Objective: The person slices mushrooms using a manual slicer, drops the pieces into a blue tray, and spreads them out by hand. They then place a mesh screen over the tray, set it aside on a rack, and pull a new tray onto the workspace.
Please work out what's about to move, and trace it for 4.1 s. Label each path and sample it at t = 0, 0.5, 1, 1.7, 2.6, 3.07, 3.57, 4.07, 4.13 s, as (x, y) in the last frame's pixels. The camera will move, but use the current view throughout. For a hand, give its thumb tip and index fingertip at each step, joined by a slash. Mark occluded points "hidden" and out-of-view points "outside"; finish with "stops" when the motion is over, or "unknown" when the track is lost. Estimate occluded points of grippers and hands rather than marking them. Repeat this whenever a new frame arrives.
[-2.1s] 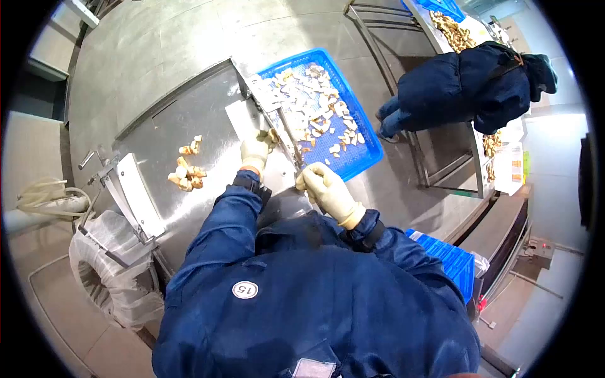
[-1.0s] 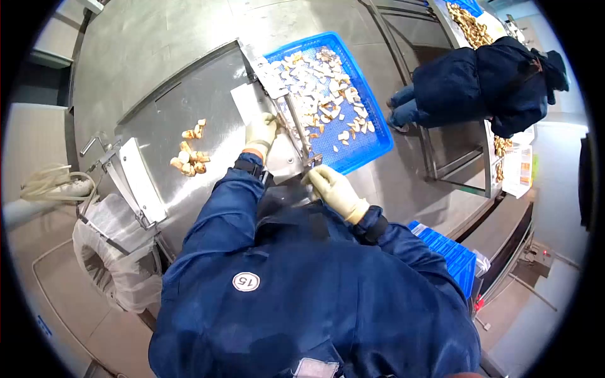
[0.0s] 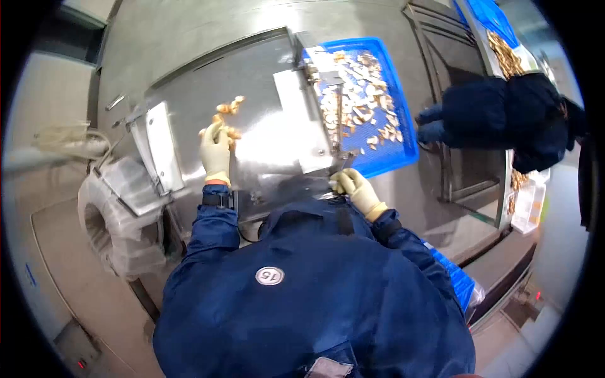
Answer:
brown and white mushroom: hidden (216, 138) (268, 122) (311, 114) (310, 114) (317, 112) stops
left hand: (225, 130)/(222, 123) (221, 141)/(212, 136) (275, 121)/(272, 118) (312, 115)/(310, 113) (313, 115)/(312, 113) (316, 114)/(314, 112) (317, 114)/(314, 112) (313, 109)/(310, 109) (312, 107)/(310, 108)

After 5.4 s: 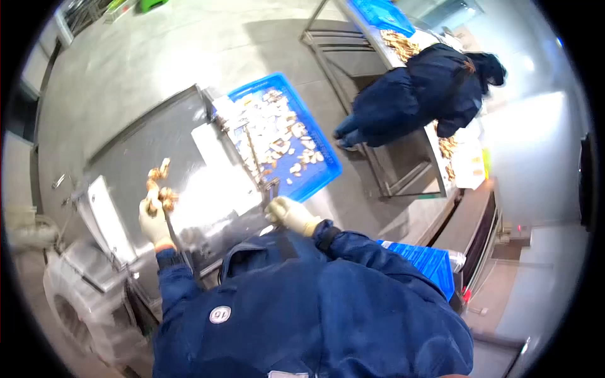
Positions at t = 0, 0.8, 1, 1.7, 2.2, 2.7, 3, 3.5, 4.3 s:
brown and white mushroom: (151, 205) (233, 148) (231, 153) (235, 154) (235, 152) (233, 151) (233, 151) (231, 153) hidden
left hand: (159, 199)/(158, 195) (236, 153)/(228, 143) (233, 155)/(229, 150) (234, 154)/(229, 151) (230, 155)/(228, 150) (232, 153)/(231, 151) (233, 152)/(231, 151) (231, 150)/(230, 151) (171, 185)/(172, 183)
right hand: (271, 205)/(270, 208) (272, 202)/(270, 207) (271, 203)/(270, 208) (272, 183)/(268, 191) (271, 188)/(269, 196) (270, 204)/(270, 205) (270, 196)/(268, 197) (271, 204)/(270, 207) (271, 204)/(268, 207)

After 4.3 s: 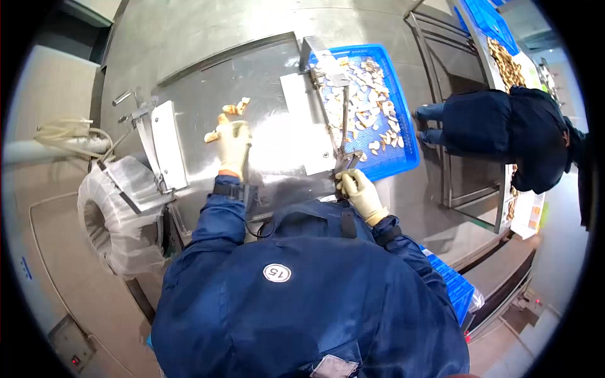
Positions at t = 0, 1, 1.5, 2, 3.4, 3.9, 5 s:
brown and white mushroom: (212, 137) (312, 122) (317, 117) (320, 120) (323, 118) (323, 115) hidden
left hand: (244, 126)/(245, 125) (309, 124)/(315, 115) (315, 119)/(311, 115) (321, 117)/(317, 119) (321, 115)/(314, 113) (320, 112)/(316, 110) (283, 105)/(283, 102)
right hand: (344, 176)/(339, 178) (345, 176)/(341, 177) (345, 175)/(341, 176) (344, 177)/(340, 176) (351, 166)/(347, 166) (349, 172)/(343, 171) (344, 178)/(338, 177)

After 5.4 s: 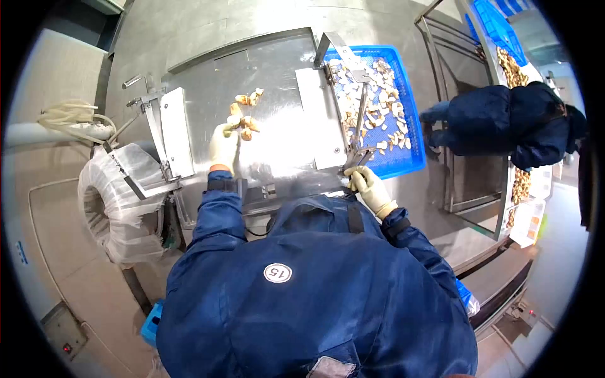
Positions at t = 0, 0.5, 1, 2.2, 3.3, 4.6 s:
metal slicer blade lever: (340, 127) (346, 128) stops
brown and white mushroom: (233, 122) (235, 112) (333, 118) (333, 118) (332, 114) (334, 112)
left hand: (232, 131)/(228, 125) (237, 116)/(237, 108) (331, 118)/(330, 105) (335, 117)/(333, 114) (335, 117)/(334, 115) (330, 105)/(327, 100)
right hand: (353, 173)/(347, 174) (354, 174)/(350, 174) (357, 172)/(351, 172) (361, 166)/(352, 170) (371, 154)/(359, 159) (357, 170)/(352, 170)

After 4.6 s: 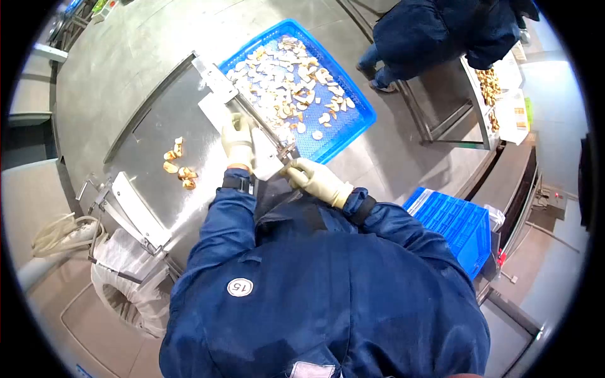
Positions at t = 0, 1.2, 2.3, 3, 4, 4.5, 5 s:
bunch of mushroom slices: (287, 81) (287, 81) (288, 92) (293, 91) (293, 96) stops
left hand: (240, 119)/(237, 116) (219, 118)/(203, 115) stops
right hand: (289, 173)/(286, 174) (274, 107)/(271, 101) (310, 110)/(303, 107) (319, 107)/(311, 101) (314, 100)/(307, 93) (337, 118)/(334, 115) (336, 105)/(335, 100)

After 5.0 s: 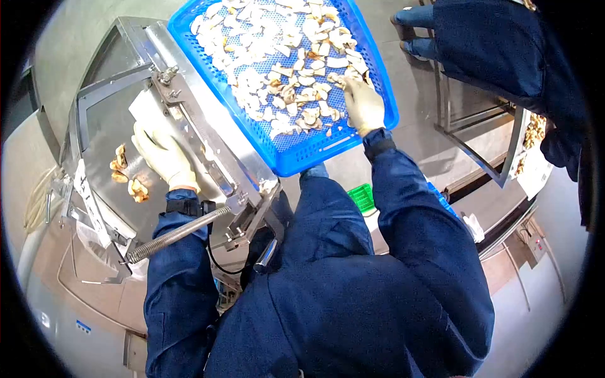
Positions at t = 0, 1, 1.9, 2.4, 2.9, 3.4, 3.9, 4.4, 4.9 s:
right hand: (348, 95)/(349, 84) (344, 92)/(344, 84) (345, 90)/(342, 80) (273, 115)/(262, 105) (271, 134)/(260, 127) (300, 104)/(297, 101) (293, 101)/(299, 93) (322, 85)/(324, 76) (284, 104)/(287, 102)

